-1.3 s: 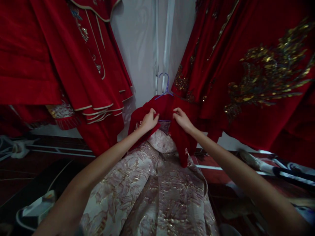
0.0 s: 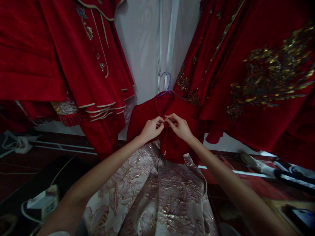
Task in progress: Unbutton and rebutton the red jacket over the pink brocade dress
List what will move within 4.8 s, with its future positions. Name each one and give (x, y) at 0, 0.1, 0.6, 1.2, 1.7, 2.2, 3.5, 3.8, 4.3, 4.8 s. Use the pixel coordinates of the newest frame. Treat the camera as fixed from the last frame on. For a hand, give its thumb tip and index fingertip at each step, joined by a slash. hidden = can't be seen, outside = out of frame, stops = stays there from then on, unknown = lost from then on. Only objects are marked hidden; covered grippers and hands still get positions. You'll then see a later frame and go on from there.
left hand: (164, 125)/(166, 123) (165, 124)/(166, 123) (167, 124)/(167, 124) (163, 128)/(167, 128) (160, 142)/(163, 140) (149, 134)/(148, 128) (148, 140)/(144, 134) (144, 143)/(144, 142) (152, 150)/(152, 148) (155, 149)/(155, 146)
right hand: (168, 121)/(165, 118) (168, 121)/(165, 117) (169, 122)/(167, 115) (175, 135)/(179, 126) (168, 143)/(166, 138) (167, 138)/(167, 136) (164, 134)/(161, 133) (161, 146)/(162, 143) (166, 147)/(168, 147) (156, 144)/(157, 144)

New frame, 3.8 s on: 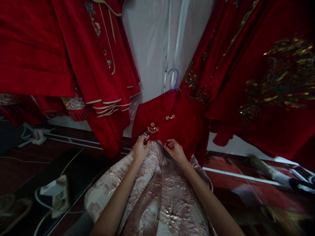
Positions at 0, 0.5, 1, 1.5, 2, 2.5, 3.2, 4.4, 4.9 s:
left hand: (148, 142)/(149, 140) (157, 149)/(156, 147) (159, 148)/(159, 145) (162, 147)/(161, 146) (162, 147)/(161, 145) (162, 146)/(161, 144) (159, 147)/(157, 143) (158, 140)/(158, 138) (155, 128)/(157, 127)
right hand: (165, 145)/(167, 142) (170, 147)/(173, 146) (160, 143)/(161, 143) (167, 143)/(167, 142) (165, 144)/(165, 144) (164, 145)/(164, 144) (167, 145)/(171, 141) (167, 147)/(167, 147) (174, 150)/(173, 149)

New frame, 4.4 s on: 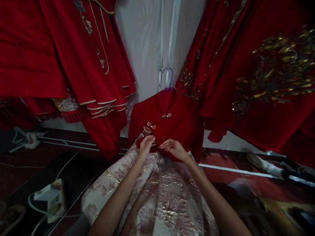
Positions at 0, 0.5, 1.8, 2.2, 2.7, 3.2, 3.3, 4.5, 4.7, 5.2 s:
red cropped jacket: (167, 124) (170, 126) (172, 127) (171, 124) (168, 114) (168, 104) (169, 104) (172, 113) (137, 137) (130, 140)
pink brocade dress: (156, 191) (156, 191) (156, 191) (156, 191) (156, 191) (156, 191) (156, 191) (156, 191) (158, 178) (156, 178)
left hand: (154, 139)/(154, 137) (151, 128)/(153, 127) (171, 117)/(172, 116) (168, 115)/(172, 114) (156, 118)/(157, 117) (149, 115)/(145, 118) (148, 110)/(145, 113) (132, 111)/(133, 113) (135, 124)/(137, 125) (146, 105)/(145, 104)
right hand: (163, 146)/(163, 146) (170, 148)/(168, 147) (178, 154)/(175, 153) (172, 129)/(174, 126) (172, 104)/(183, 103) (186, 99)/(192, 100) (187, 98)/(192, 100) (195, 97)/(196, 109) (198, 100)/(198, 107) (200, 104)/(200, 105)

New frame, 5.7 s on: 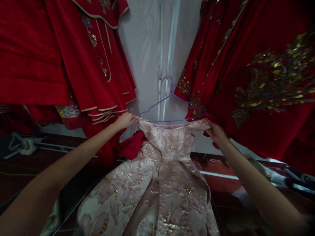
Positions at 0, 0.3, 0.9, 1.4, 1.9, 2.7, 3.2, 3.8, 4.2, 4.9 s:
left hand: (138, 120)/(136, 123) (152, 129)/(150, 130) (165, 131)/(164, 132) (164, 131)/(164, 132) (164, 128)/(166, 128) (131, 117)/(133, 121) (144, 109)/(147, 110) (137, 138)/(137, 133) (138, 133)/(139, 127) (139, 139)/(138, 137)
right hand: (207, 121)/(208, 120) (203, 119)/(201, 119) (213, 120)/(215, 122) (213, 119)/(214, 121) (192, 108)/(192, 107) (194, 106)/(196, 107) stops

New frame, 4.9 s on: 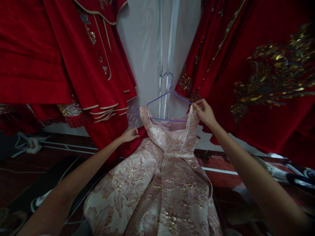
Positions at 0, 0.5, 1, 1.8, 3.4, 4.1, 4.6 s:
red cropped jacket: (132, 144) (132, 140) (131, 127) (140, 124) (142, 116) (155, 116) (170, 117)
pink brocade dress: (159, 182) (160, 183) (160, 181) (159, 180) (157, 193) stops
left hand: (141, 137)/(139, 135) (139, 131)/(137, 130) (140, 109)/(140, 110) (149, 102)/(145, 105) (155, 95)/(160, 99) (153, 96)/(151, 104) (156, 100)/(156, 104)
right hand: (194, 104)/(195, 105) (194, 104)/(196, 106) (195, 104)/(196, 106) (182, 95)/(190, 104) (169, 109)/(169, 110) (181, 108)/(181, 105) (221, 112)/(223, 106)

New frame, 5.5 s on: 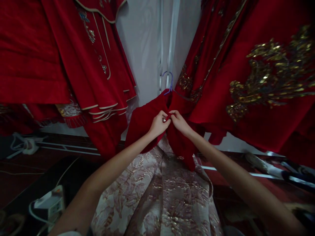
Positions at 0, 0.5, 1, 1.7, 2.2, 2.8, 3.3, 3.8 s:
left hand: (169, 120)/(169, 118) (166, 125)/(164, 122) (165, 126)/(165, 120) (166, 125)/(165, 121) (168, 124)/(168, 123) (168, 124)/(169, 124) (161, 123)/(164, 129) (159, 136)/(159, 136)
right hand: (172, 116)/(170, 113) (170, 122)/(170, 120) (169, 122)/(169, 120) (170, 122)/(171, 120) (171, 120)/(170, 119) (171, 123)/(170, 118) (175, 138)/(176, 139) (168, 140)/(170, 137)

